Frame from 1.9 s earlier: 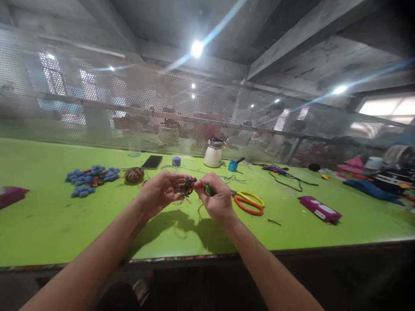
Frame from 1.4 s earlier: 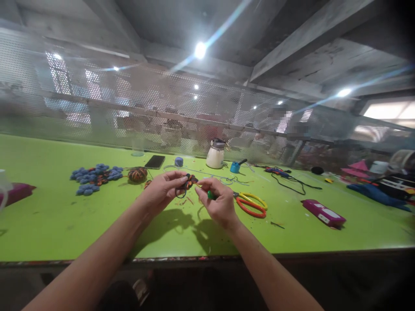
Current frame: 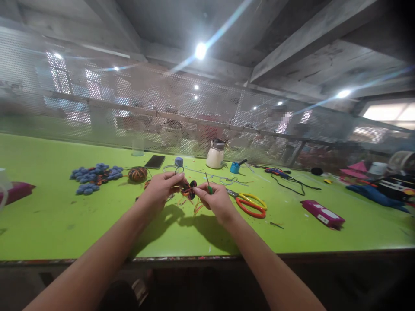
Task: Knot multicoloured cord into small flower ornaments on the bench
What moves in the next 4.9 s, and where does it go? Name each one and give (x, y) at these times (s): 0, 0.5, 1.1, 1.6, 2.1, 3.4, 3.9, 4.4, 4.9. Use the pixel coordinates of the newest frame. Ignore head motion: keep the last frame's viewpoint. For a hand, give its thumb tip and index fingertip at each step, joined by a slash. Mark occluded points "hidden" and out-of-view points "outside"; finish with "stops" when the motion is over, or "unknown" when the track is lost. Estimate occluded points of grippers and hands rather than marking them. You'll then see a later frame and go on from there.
multicoloured cord flower with orange tail: (188, 190) (194, 184) (188, 182) (188, 185) (190, 184) (184, 187) (199, 207) (197, 197) (186, 195)
green-handled crochet hook: (209, 187) (214, 184) (210, 185) (212, 187) (210, 188) (210, 192) (212, 187) (219, 184) (211, 188)
left hand: (187, 175)/(186, 180) (172, 171)/(171, 174) (192, 186)/(192, 184) (194, 189)/(194, 187) (195, 190)/(192, 187) (188, 185)/(190, 183) (187, 186)/(193, 185) (209, 209)/(207, 192) (193, 186)/(196, 197)
right hand: (193, 189)/(196, 195) (198, 184)/(202, 190) (194, 190)/(196, 191) (195, 188)/(196, 192) (195, 186)/(196, 193) (193, 190)/(189, 193) (195, 185)/(198, 191) (203, 178)/(204, 185) (194, 192)/(195, 190)

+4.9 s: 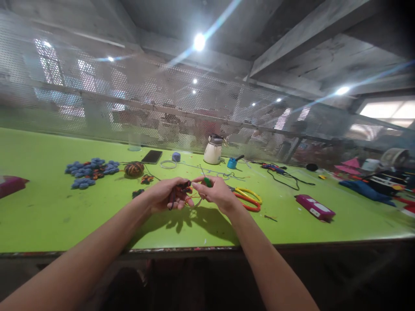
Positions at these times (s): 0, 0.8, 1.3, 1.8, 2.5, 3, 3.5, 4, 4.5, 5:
multicoloured cord flower with orange tail: (182, 189) (182, 193) (192, 178) (191, 180) (183, 178) (173, 172) (172, 171) (170, 193) (181, 196) (182, 196)
green-handled crochet hook: (207, 182) (200, 191) (210, 177) (205, 180) (204, 183) (209, 185) (232, 243) (196, 292) (182, 310) hidden
left hand: (189, 180)/(192, 191) (188, 179)/(188, 197) (173, 159)/(177, 169) (193, 181)/(189, 182) (182, 176)/(186, 174) (172, 170)/(174, 168) (174, 167)/(176, 166) (175, 191)/(177, 190) (187, 192)/(190, 193) (163, 172)/(167, 169)
right hand: (191, 186)/(192, 185) (193, 197)/(184, 189) (197, 178)/(202, 184) (195, 176)/(197, 186) (192, 186)/(193, 192) (198, 193)/(201, 200) (212, 254)/(218, 270) outside outside unknown

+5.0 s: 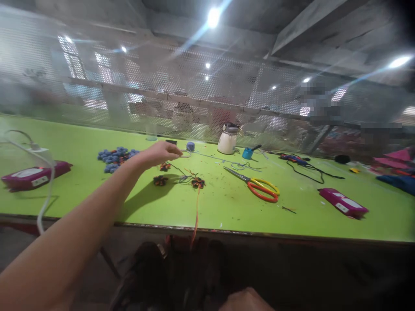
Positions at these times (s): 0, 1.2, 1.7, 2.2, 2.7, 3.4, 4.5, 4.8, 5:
multicoloured cord flower with orange tail: (198, 183) (201, 179) (201, 179) (201, 179) (199, 182) (198, 183) (201, 172) stops
dark multicoloured cord flower: (161, 181) (194, 168) (195, 174) (195, 173) (190, 172) (190, 176) (190, 176) (195, 182) (195, 180)
left hand: (180, 160)/(183, 157) (193, 175)/(198, 167) (195, 176)/(197, 175) (199, 171)/(196, 173) (193, 169)/(190, 168) (194, 170)/(192, 171) (192, 169)/(190, 170) (198, 177)/(197, 177) (199, 176)/(197, 177)

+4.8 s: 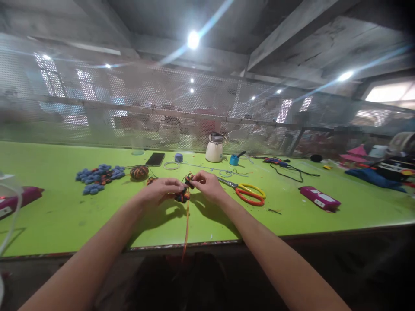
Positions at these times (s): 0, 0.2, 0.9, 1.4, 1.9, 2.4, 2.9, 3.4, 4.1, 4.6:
multicoloured cord flower with orange tail: (189, 181) (188, 183) (194, 193) (195, 197) (192, 192) (185, 177) (188, 178) (190, 178) (187, 182) (206, 173)
dark multicoloured cord flower: (182, 195) (182, 193) (187, 203) (186, 208) (185, 204) (182, 190) (185, 192) (187, 196) (191, 198) (191, 210)
left hand: (186, 189)/(184, 190) (187, 189)/(185, 189) (193, 199)/(189, 200) (192, 204)/(190, 205) (190, 200)/(188, 202) (186, 185)/(184, 186) (189, 188)/(187, 190) (191, 189)/(188, 190) (193, 193)/(191, 193) (195, 203)/(193, 202)
right hand: (190, 183)/(193, 184) (189, 184)/(192, 185) (191, 184)/(192, 181) (201, 176)/(202, 172) (211, 170)/(213, 166) (198, 174)/(197, 181) (191, 184)/(190, 182) (195, 179)/(193, 178) (189, 184)/(190, 184) (209, 170)/(207, 170)

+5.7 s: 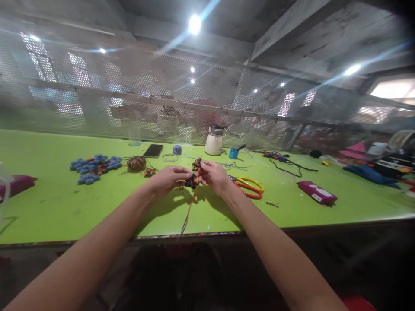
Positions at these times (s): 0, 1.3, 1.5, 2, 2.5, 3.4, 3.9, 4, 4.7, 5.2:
multicoloured cord flower with orange tail: (198, 167) (196, 167) (198, 166) (208, 164) (207, 166) hidden hidden hidden hidden (197, 191)
dark multicoloured cord flower: (192, 181) (191, 186) (191, 186) (189, 197) (187, 201) (190, 200) (187, 199) (188, 197) (186, 194) (182, 195)
left hand: (194, 176)/(194, 176) (194, 180)/(194, 178) (194, 180)/(193, 179) (192, 190)/(194, 191) (191, 195)/(193, 195) (195, 194)/(196, 193) (192, 193)/(193, 192) (193, 191)/(192, 190) (191, 188)/(191, 189) (190, 191)/(189, 193)
right hand: (199, 163)/(200, 166) (198, 165)/(200, 167) (201, 163)/(203, 164) (210, 161)/(211, 163) (209, 164)/(208, 163) (191, 185)/(184, 182) (200, 186)/(202, 186) (202, 184)/(205, 184) (201, 178)/(199, 175) (188, 184)/(183, 182)

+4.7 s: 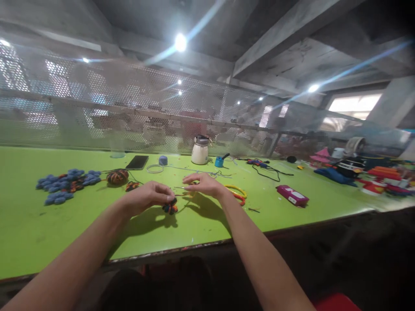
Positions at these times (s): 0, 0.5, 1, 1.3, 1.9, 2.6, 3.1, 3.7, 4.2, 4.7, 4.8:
dark multicoloured cord flower: (170, 207) (166, 208) (168, 204) (170, 196) (174, 193) (175, 196) (173, 201) stops
left hand: (175, 200)/(175, 202) (174, 204)/(173, 205) (176, 196)/(175, 199) (174, 191)/(174, 192) (177, 188)/(177, 188) (178, 190)/(176, 191) (177, 193)/(176, 195) stops
right hand: (186, 189)/(184, 186) (172, 196)/(167, 195) (176, 197)/(177, 198) (188, 175)/(190, 178) (177, 185)/(179, 187) (178, 182)/(182, 186) (177, 186)/(181, 189) (176, 186)/(179, 188) (176, 185)/(180, 187) stops

